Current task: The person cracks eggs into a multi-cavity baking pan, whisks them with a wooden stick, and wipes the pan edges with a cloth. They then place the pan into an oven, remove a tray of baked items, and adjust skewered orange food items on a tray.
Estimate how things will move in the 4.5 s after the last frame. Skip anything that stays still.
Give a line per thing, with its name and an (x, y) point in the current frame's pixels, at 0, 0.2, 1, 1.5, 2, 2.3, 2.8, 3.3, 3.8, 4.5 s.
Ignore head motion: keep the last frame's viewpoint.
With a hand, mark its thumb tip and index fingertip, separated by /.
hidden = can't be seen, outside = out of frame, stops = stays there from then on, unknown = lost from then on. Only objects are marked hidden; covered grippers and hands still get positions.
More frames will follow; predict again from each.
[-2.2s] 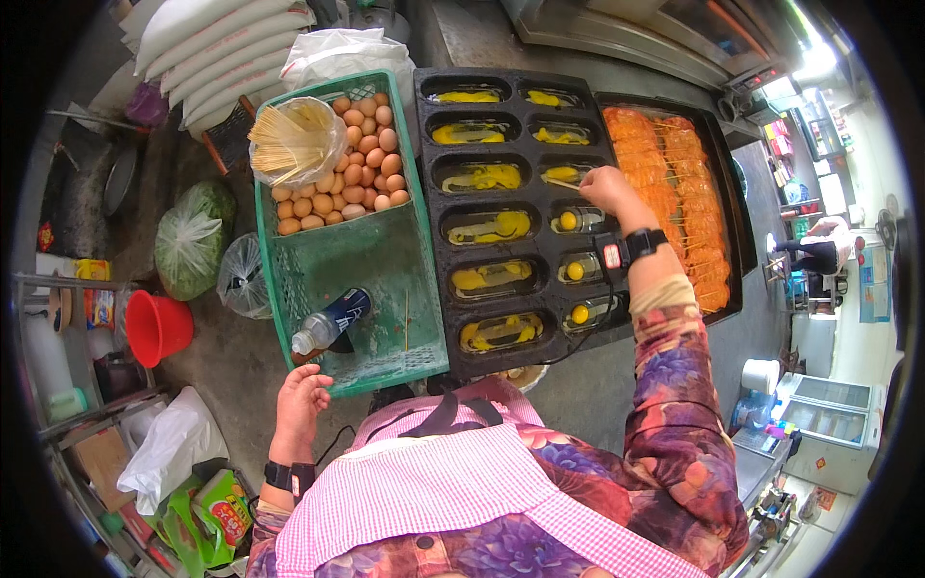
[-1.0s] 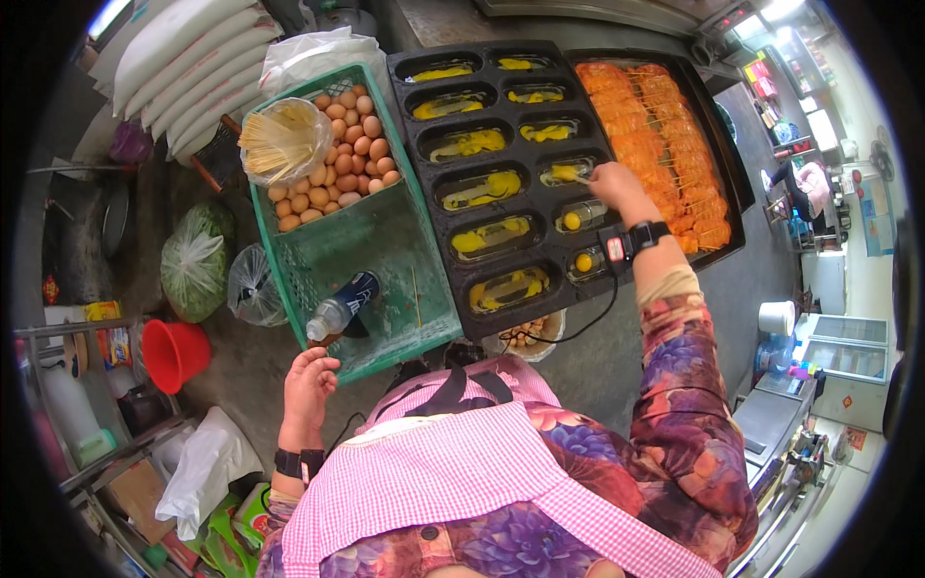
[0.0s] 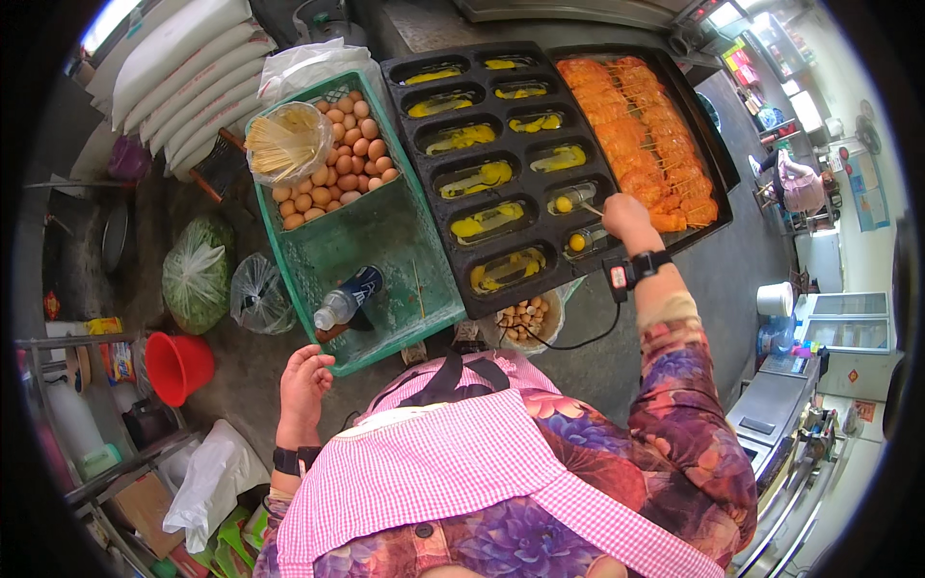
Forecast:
thin wooden stick: (591, 210) (564, 214) (582, 202) (597, 249) (573, 257) (575, 254) (585, 253) (605, 253) (598, 336) hidden
left hand: (313, 357)/(316, 348) (309, 353)/(312, 344) (306, 381)/(307, 371) (358, 377)/(359, 366) (375, 376)/(376, 365) (371, 386)/(371, 374) (369, 391)/(369, 379) (361, 352)/(364, 341) (394, 304)/(401, 296) (601, 382)/(599, 370)
right hand: (604, 212)/(604, 211) (596, 215)/(596, 214) (601, 205)/(603, 204) (615, 251)/(612, 250) (601, 262)/(601, 260) (609, 255)/(610, 251) (604, 258)/(603, 255) (626, 268)/(626, 267) (608, 347)/(619, 336) (720, 507)/(720, 489)

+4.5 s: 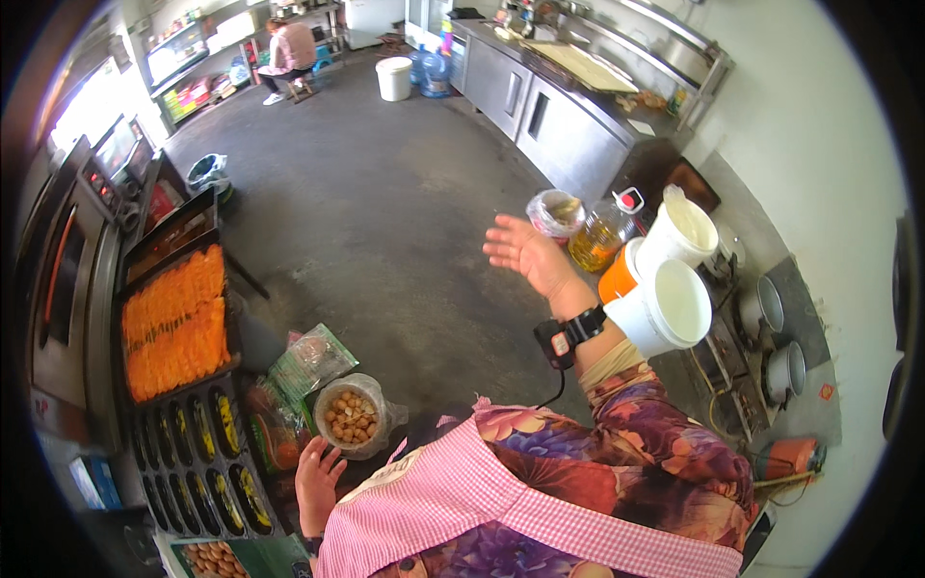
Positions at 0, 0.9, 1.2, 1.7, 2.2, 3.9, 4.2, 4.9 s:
beige wiping cloth: (627, 103) (627, 103) (627, 103) (627, 103) (627, 103) (470, 135) (450, 143) (448, 234)
left hand: (310, 456)/(315, 441) (381, 215)/(387, 216) (420, 179)/(426, 182) (442, 137)/(443, 140) (475, 126)/(475, 129) (460, 135)/(463, 137) (441, 177)/(437, 183) (435, 246)/(422, 249)
right hand: (515, 226)/(496, 222) (619, 174)/(604, 172) (625, 155)/(617, 155) (621, 126)/(619, 129) (620, 116)/(623, 116) (492, 101)/(489, 100) (458, 104)/(454, 104) (453, 234)/(442, 257)

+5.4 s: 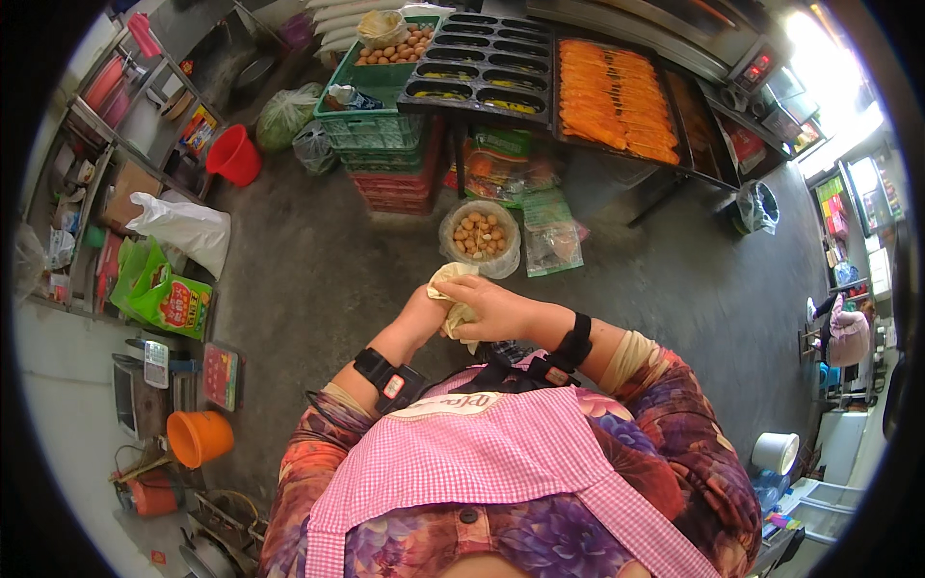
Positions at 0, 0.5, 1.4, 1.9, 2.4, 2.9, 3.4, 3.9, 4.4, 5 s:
beige wiping cloth: (457, 293) (485, 160) (505, 127) (438, 133) (522, 142) (484, 135) (425, 130) (429, 117) (461, 97) (475, 92)
left hand: (460, 288)/(470, 282) (444, 170)/(467, 163) (397, 102)/(403, 108) (395, 98)/(404, 107) (406, 115)/(411, 110) (409, 123)/(410, 112) (411, 122)/(412, 112) (413, 98)/(421, 101) (410, 95)/(426, 93) (406, 100)/(411, 102)
right hand: (463, 326)/(436, 282) (498, 175)/(481, 154) (495, 141)/(505, 123) (445, 138)/(442, 123) (544, 139)/(540, 144) (487, 127)/(485, 139) (426, 114)/(421, 117) (422, 101)/(418, 101) (465, 97)/(468, 90) (473, 101)/(479, 89)

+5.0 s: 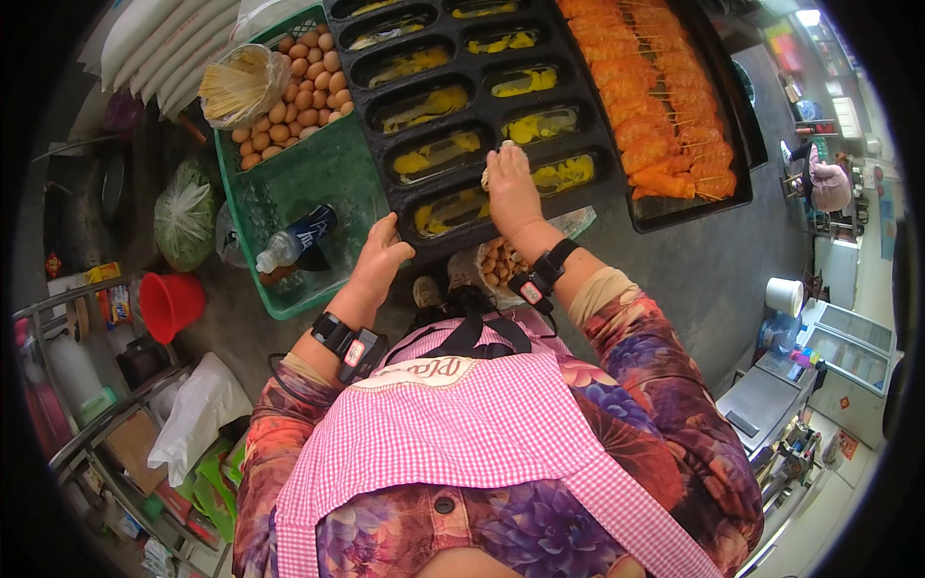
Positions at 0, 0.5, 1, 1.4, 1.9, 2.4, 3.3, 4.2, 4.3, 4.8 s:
beige wiping cloth: (496, 168) (526, 165) (552, 153) (542, 99) (388, 156) (402, 161) (532, 47) (473, 26) (446, 31) (385, 28)
left hand: (407, 247)/(394, 217) (401, 249)/(392, 216) (396, 248)/(391, 216) (393, 241)/(388, 209) (394, 242)/(393, 208) (370, 188)/(376, 165) (379, 163)/(356, 147) (393, 179)/(368, 144) stops
right hand: (494, 180)/(494, 152) (535, 169)/(518, 150) (562, 159)/(545, 140) (547, 102)/(544, 83) (392, 161)/(386, 139) (400, 151)/(381, 148) (527, 48)/(523, 42) (483, 27)/(476, 25) (455, 34)/(450, 32) (398, 28)/(391, 22)

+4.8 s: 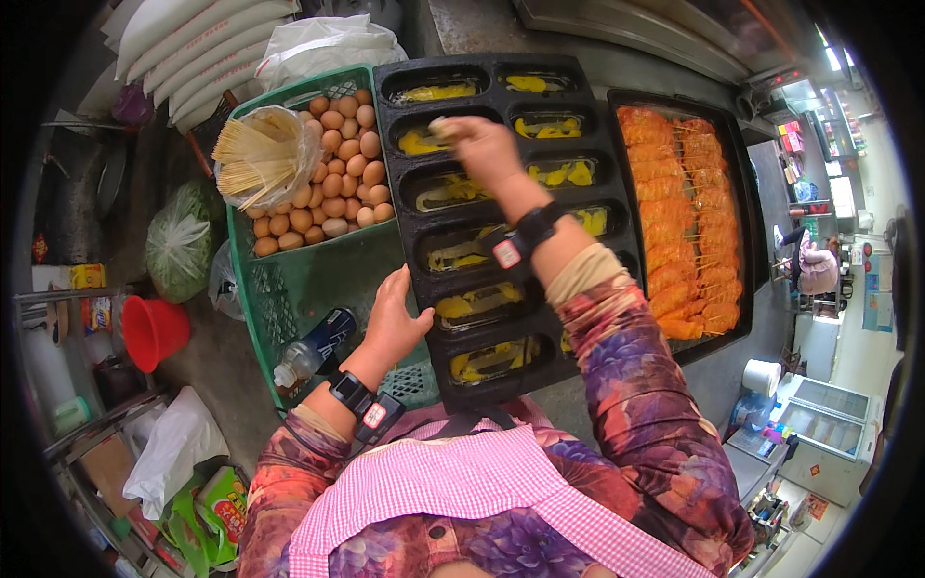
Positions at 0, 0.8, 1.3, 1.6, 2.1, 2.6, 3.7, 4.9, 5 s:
beige wiping cloth: (442, 129) (507, 90) (489, 92) (394, 111) (384, 186) (393, 343) (443, 491) (406, 499) (399, 462)
left hand: (428, 312)/(406, 265) (429, 314)/(407, 266) (432, 313)/(409, 266) (433, 313)/(410, 266) (431, 302)/(403, 255) (342, 325)/(362, 323) (385, 470)/(406, 469) (419, 472)/(420, 458) (401, 441)/(415, 446)
right hand: (458, 133)/(450, 122) (518, 93)/(511, 87) (496, 90)/(492, 90) (400, 110)/(402, 109) (386, 184)/(393, 181) (425, 325)/(425, 328) (486, 475)/(481, 470) (449, 534)/(430, 440) (441, 540)/(427, 442)

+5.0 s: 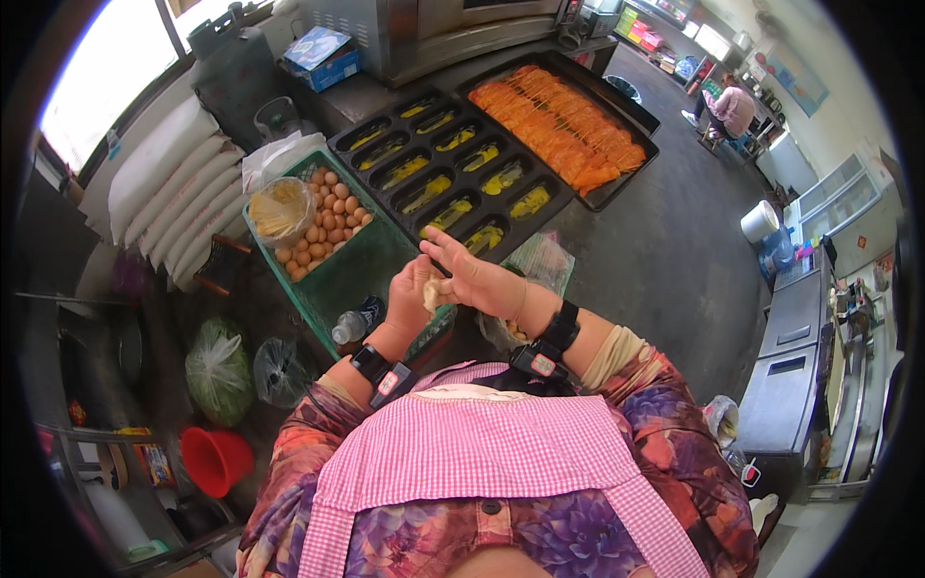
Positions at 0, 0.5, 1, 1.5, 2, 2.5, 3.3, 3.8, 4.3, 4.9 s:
beige wiping cloth: (432, 293) (429, 296) (394, 329) hidden hidden hidden hidden hidden hidden hidden
left hand: (421, 260)/(436, 273) (416, 243)/(433, 262) (399, 295)/(377, 282) (537, 278)/(538, 274) (602, 230)/(604, 232) (672, 165)/(681, 179) (678, 118)/(677, 115) (659, 83)/(658, 80) (622, 70)/(621, 67) (592, 58)/(588, 59)
right hand: (458, 252)/(429, 233) (431, 265)/(424, 246) (622, 258)/(611, 249) (766, 335)/(758, 328) (790, 293)/(783, 287) (791, 229)/(785, 226) (753, 128)/(748, 125) (713, 78)/(709, 76) outside (577, 22)/(573, 17)

